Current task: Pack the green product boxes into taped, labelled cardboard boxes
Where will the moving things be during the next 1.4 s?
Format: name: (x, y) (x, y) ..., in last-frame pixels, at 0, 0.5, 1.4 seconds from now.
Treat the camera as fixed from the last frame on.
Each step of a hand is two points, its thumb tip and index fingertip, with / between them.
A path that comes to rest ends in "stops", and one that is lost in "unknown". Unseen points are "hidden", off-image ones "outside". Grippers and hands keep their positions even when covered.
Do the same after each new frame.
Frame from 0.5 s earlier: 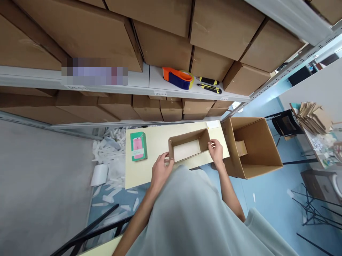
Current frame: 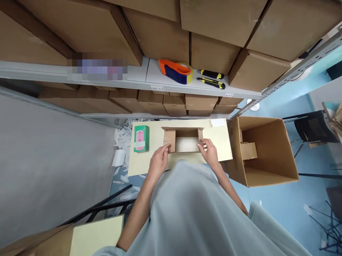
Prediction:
left hand: (166, 149)/(171, 144) (174, 148)/(165, 141) (171, 144)/(167, 130)

